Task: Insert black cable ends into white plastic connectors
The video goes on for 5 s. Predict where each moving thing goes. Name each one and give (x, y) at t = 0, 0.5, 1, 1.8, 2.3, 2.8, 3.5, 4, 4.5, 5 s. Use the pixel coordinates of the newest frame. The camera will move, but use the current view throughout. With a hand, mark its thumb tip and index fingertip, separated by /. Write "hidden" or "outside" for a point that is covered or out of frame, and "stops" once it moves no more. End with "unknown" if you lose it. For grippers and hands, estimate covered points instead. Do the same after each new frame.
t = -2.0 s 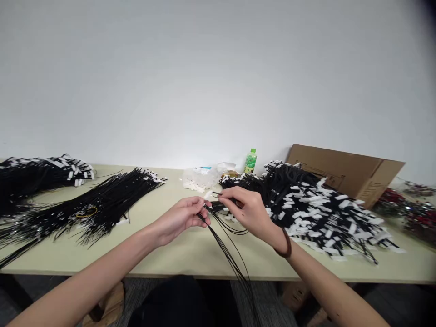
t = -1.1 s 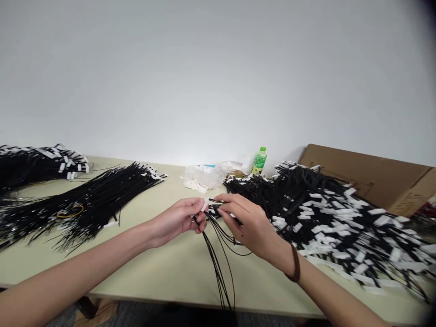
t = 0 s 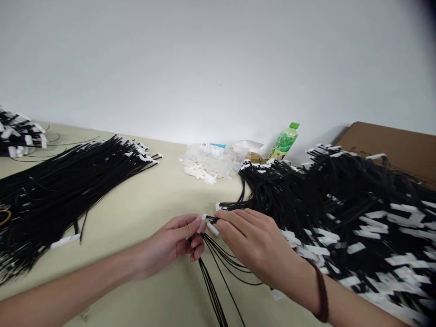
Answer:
bundle of black cables: (206, 277) (206, 282) (205, 288) (205, 290) (206, 297) (208, 305) (205, 302) (199, 287) stops
white plastic connector: (202, 223) (201, 226) (201, 229) (204, 232) (203, 229) (205, 226) (198, 226) (195, 217) stops
left hand: (203, 217)/(203, 235) (202, 222)/(203, 239) (203, 227)/(202, 241) (206, 234)/(202, 248) (204, 225)/(203, 241) (205, 220)/(211, 238) (201, 220)/(201, 239) (196, 216)/(197, 235) stops
right hand: (224, 230)/(219, 234) (227, 233)/(219, 236) (235, 235)/(227, 238) (231, 240)/(223, 240) (235, 235)/(231, 238) (238, 237)/(230, 238) (242, 218)/(235, 220) (213, 219)/(211, 226) (215, 223)/(215, 231) (215, 224)/(214, 230)

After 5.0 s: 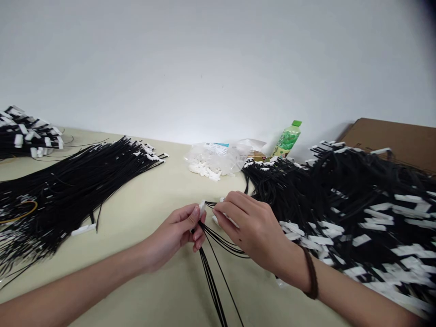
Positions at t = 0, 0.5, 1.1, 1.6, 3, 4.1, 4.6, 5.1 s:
bundle of black cables: (207, 268) (207, 269) (207, 269) (208, 270) (197, 272) (199, 276) (202, 280) (209, 281)
right hand: (220, 211)/(219, 218) (221, 213)/(219, 218) (220, 213)/(219, 218) (222, 217)/(219, 220) (222, 219)/(215, 225) (220, 222)/(207, 221) (238, 234)/(226, 240) (336, 160)/(326, 140)

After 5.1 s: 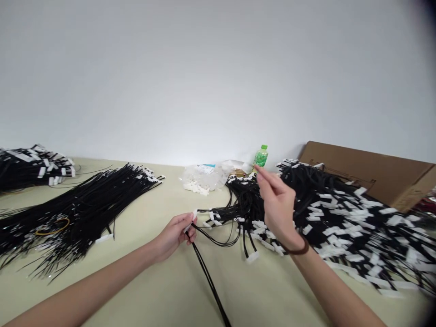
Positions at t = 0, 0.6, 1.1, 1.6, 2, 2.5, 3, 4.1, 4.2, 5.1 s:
bundle of black cables: (202, 262) (207, 264) (208, 265) (209, 269) (208, 273) (210, 277) (213, 278) (211, 280) stops
white plastic connector: (195, 214) (198, 216) (198, 218) (198, 221) (198, 222) stops
left hand: (194, 213)/(195, 225) (198, 218)/(200, 231) (200, 220)/(202, 231) (200, 220)/(200, 234) (201, 223)/(199, 235) (200, 224)/(200, 235) stops
right hand: (258, 177)/(255, 167) (213, 221)/(215, 230) (214, 222)/(215, 232) (211, 224)/(212, 233) (211, 225)/(208, 229) (210, 226)/(206, 231) (211, 227)/(206, 230) (211, 230)/(208, 235) stops

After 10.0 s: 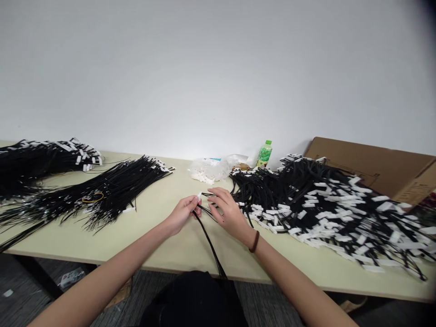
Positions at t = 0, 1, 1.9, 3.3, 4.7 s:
right hand: (213, 206)/(206, 203) (209, 215)/(196, 210) stops

